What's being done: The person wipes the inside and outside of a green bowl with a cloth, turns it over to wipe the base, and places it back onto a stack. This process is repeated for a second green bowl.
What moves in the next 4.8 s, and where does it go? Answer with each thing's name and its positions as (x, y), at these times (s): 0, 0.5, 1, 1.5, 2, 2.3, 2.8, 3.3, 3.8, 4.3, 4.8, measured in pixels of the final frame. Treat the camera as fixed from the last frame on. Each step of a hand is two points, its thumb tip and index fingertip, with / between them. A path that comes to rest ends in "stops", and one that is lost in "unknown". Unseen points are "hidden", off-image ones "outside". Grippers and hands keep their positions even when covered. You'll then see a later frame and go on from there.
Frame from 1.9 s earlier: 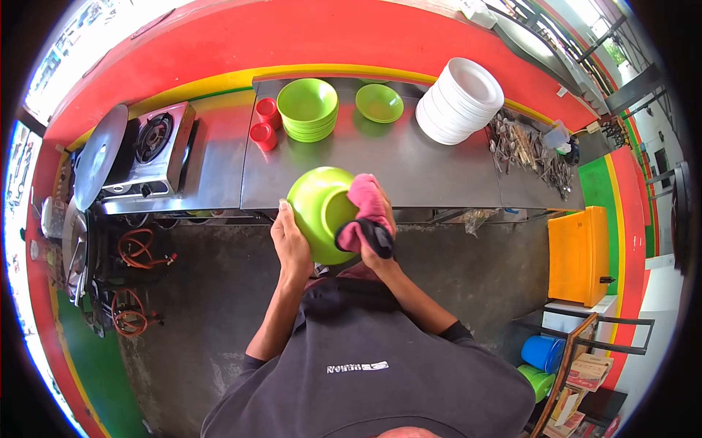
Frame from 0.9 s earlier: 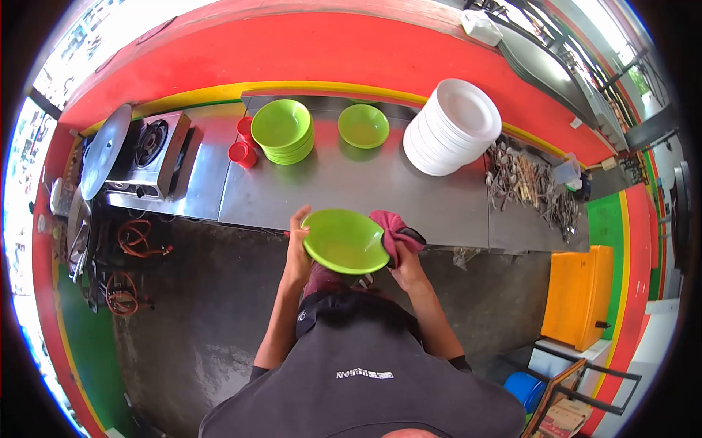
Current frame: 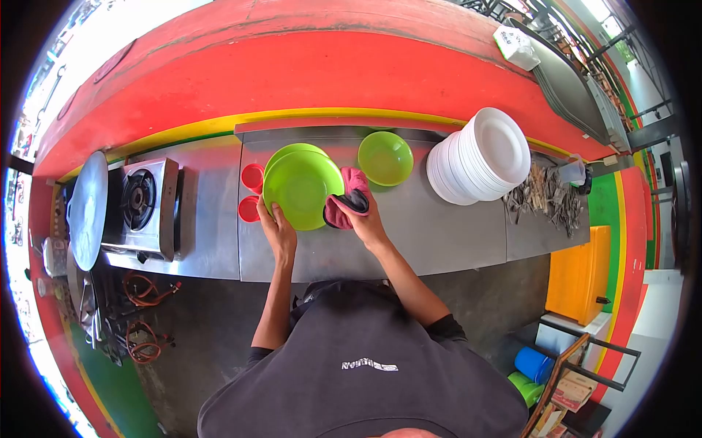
green plastic bowl: (303, 191) (300, 178) stops
green plastic bowl: (385, 158) (385, 158) (385, 158) (388, 157) (420, 184) (413, 193) (355, 243) (336, 297) (335, 341) (339, 357) (351, 357)
pink and black cloth: (349, 200) (342, 189) (423, 174) (419, 165) (418, 184) (398, 230) (346, 291) (329, 325) (341, 361) (325, 383) (337, 382)
left hand: (273, 202)/(267, 190) (275, 191)/(264, 182) (367, 174)/(356, 159) (369, 173)/(356, 153) (401, 171)/(398, 167) (390, 180)/(393, 184) (313, 243)/(323, 230) (309, 307)/(309, 277) (309, 348)/(317, 319) (310, 366)/(319, 340) (332, 357)/(340, 336)
right hand: (336, 202)/(346, 178) (329, 192)/(343, 170) (408, 171)/(418, 161) (410, 170)/(424, 159) (422, 194)/(426, 171) (389, 244)/(390, 201) (351, 304)/(335, 267) (329, 333)/(321, 314) (337, 381)/(342, 349) (325, 394)/(324, 375) (331, 390)/(338, 376)

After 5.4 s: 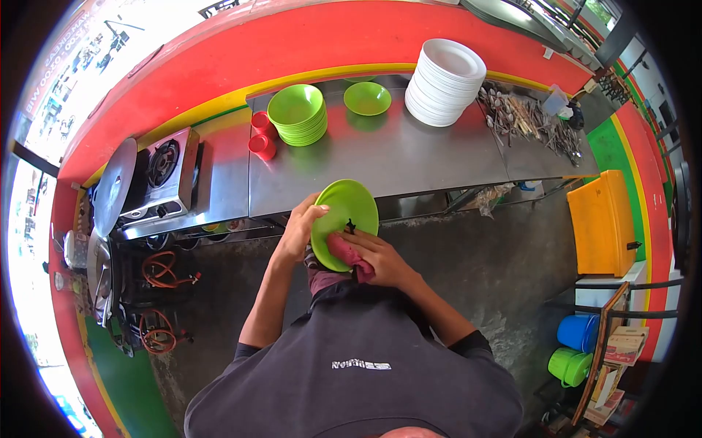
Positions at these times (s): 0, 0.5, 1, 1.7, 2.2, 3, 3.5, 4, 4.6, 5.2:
green plastic bowl: (343, 223) (343, 209) (360, 206) (356, 210) (355, 209) (354, 191) (317, 177) (289, 156) (239, 142) (234, 146)
pink and black cloth: (350, 252) (337, 241) (346, 240) (341, 218) (340, 230) (361, 222) (348, 181) (333, 146) (238, 118) (231, 118)
left hand: (324, 209)/(334, 196) (321, 195)/(336, 182) (342, 196)/(346, 182) (327, 199)/(345, 201) (330, 197)/(343, 189) (327, 180)/(340, 174) (282, 167)/(307, 163) (240, 137)/(266, 147) (212, 120)/(233, 136) (208, 122)/(231, 135)
right hand: (354, 271)/(341, 240) (345, 259)/(335, 222) (350, 264)/(342, 224) (337, 238)/(336, 196) (328, 253)/(326, 212) (362, 218)/(353, 214) (340, 192)/(348, 167) (349, 125)/(333, 131) (229, 141)/(235, 112) (226, 140)/(229, 113)

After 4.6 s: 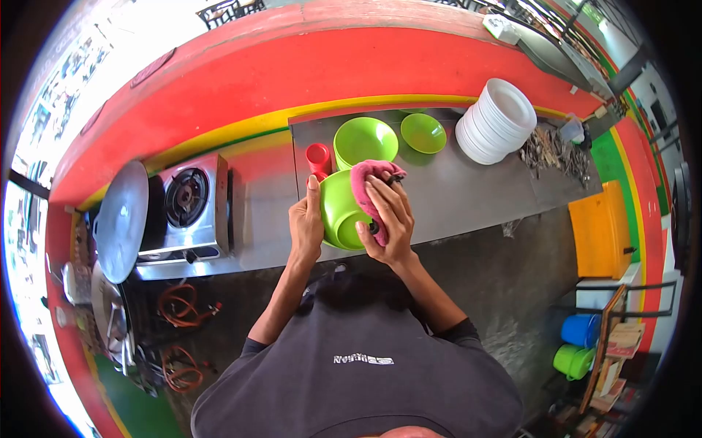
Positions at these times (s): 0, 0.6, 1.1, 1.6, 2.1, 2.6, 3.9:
green plastic bowl: (351, 209) (338, 210) (339, 199) (341, 206) (338, 221) (337, 234) (335, 229)
pink and black cloth: (374, 192) (354, 185) (382, 183) (383, 203) (380, 206) (361, 209) (363, 214)
left hand: (311, 178)/(335, 198) (297, 176)/(323, 191) (300, 180)/(323, 183) (296, 181)/(322, 190) (304, 188)/(326, 184) (321, 201)/(334, 208) (304, 198)/(323, 207)
right hand: (360, 220)/(369, 183) (347, 213)/(351, 179) (362, 197)/(383, 165) (375, 207)/(389, 187) (370, 209)/(382, 189) (353, 224)/(360, 199) (357, 228)/(360, 202)

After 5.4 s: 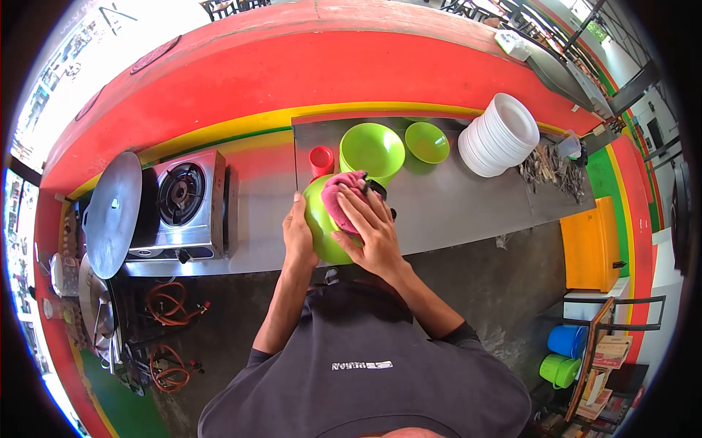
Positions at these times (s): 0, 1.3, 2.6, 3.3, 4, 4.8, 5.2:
green plastic bowl: (338, 220) (400, 211) (374, 154) (372, 148) stops
green plastic bowl: (427, 142) (427, 142) (427, 142) (427, 142) (428, 142) (436, 181) (424, 220)
pink and black cloth: (348, 199) (425, 243) (422, 171) (432, 177) (450, 172) (484, 164) (425, 217)
left hand: (297, 193)/(322, 191) (381, 163)/(367, 191) (366, 166)/(350, 156) (398, 144)/(393, 131) (419, 153)/(405, 139) (418, 176)/(412, 175) (404, 218)/(397, 212)
right hand: (333, 235)/(341, 196) (424, 201)/(407, 208) (414, 155)/(405, 146) (431, 163)/(425, 163) (444, 153)/(444, 153) (488, 166)/(479, 155) (431, 245)/(424, 217)

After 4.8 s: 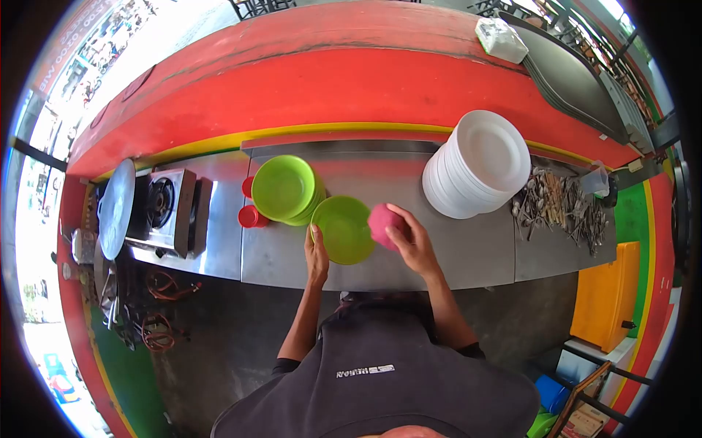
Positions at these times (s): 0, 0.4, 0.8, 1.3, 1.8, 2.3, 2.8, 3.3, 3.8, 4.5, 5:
green plastic bowl: (343, 230) (295, 279) (314, 308) (343, 305) (386, 302) (424, 312) (417, 316) (413, 324) (424, 342) (429, 325) (423, 333)
pink and black cloth: (386, 226) (301, 274) (298, 303) (336, 328) (384, 345) (412, 344) (412, 350) (416, 353) (421, 355) stops
left hand: (312, 225)/(321, 218) (266, 275)/(275, 263) (279, 302)/(293, 287) (305, 303)/(312, 287) (344, 296)/(356, 283) (389, 309)/(393, 297) (396, 323)/(393, 303) (389, 330)/(394, 312) (404, 346)/(406, 322) (414, 345)/(402, 313) (399, 337)/(403, 317)
right hand: (386, 230)/(387, 210) (304, 302)/(302, 274) (297, 325)/(295, 299) (343, 332)/(337, 322) (385, 356)/(388, 333) (411, 357)/(408, 333) (413, 359)/(408, 340) (417, 359)/(412, 345) (422, 360)/(418, 349) (424, 359)/(420, 344) (426, 363)/(413, 345)

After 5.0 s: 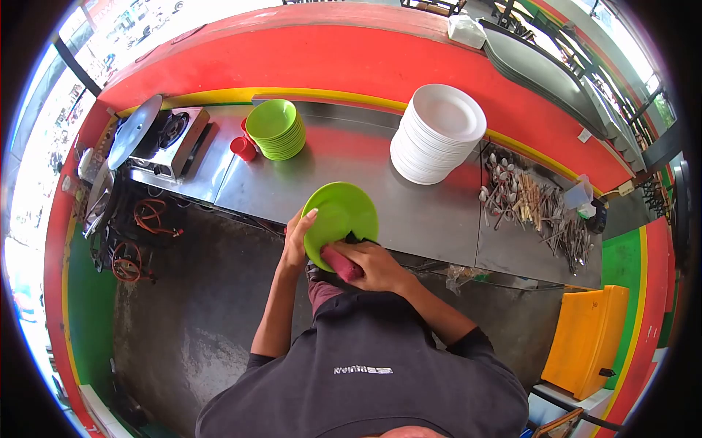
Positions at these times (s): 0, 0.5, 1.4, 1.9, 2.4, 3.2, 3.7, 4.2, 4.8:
green plastic bowl: (340, 224) (352, 234) (335, 233) (360, 236) (351, 262) (331, 232) (343, 231) (341, 239) (342, 241)
pink and black cloth: (342, 261) (351, 243) (349, 266) (402, 251) (366, 242) (350, 227) (376, 213) (360, 216) (361, 215)
left hand: (313, 213)/(326, 208) (330, 219)/(339, 211) (297, 220)/(315, 216) (326, 224)/(336, 217) (330, 224)/(342, 242) (286, 206)/(311, 215) (306, 212)/(331, 218) (306, 213)/(326, 218) (312, 213)/(333, 216)
right hand: (344, 279)/(331, 244) (352, 245)/(349, 218) (353, 282)/(339, 253) (394, 231)/(385, 223) (359, 253)/(364, 225) (344, 255)/(349, 215) (366, 226)/(373, 192) (356, 233)/(356, 199) (357, 228)/(357, 198)

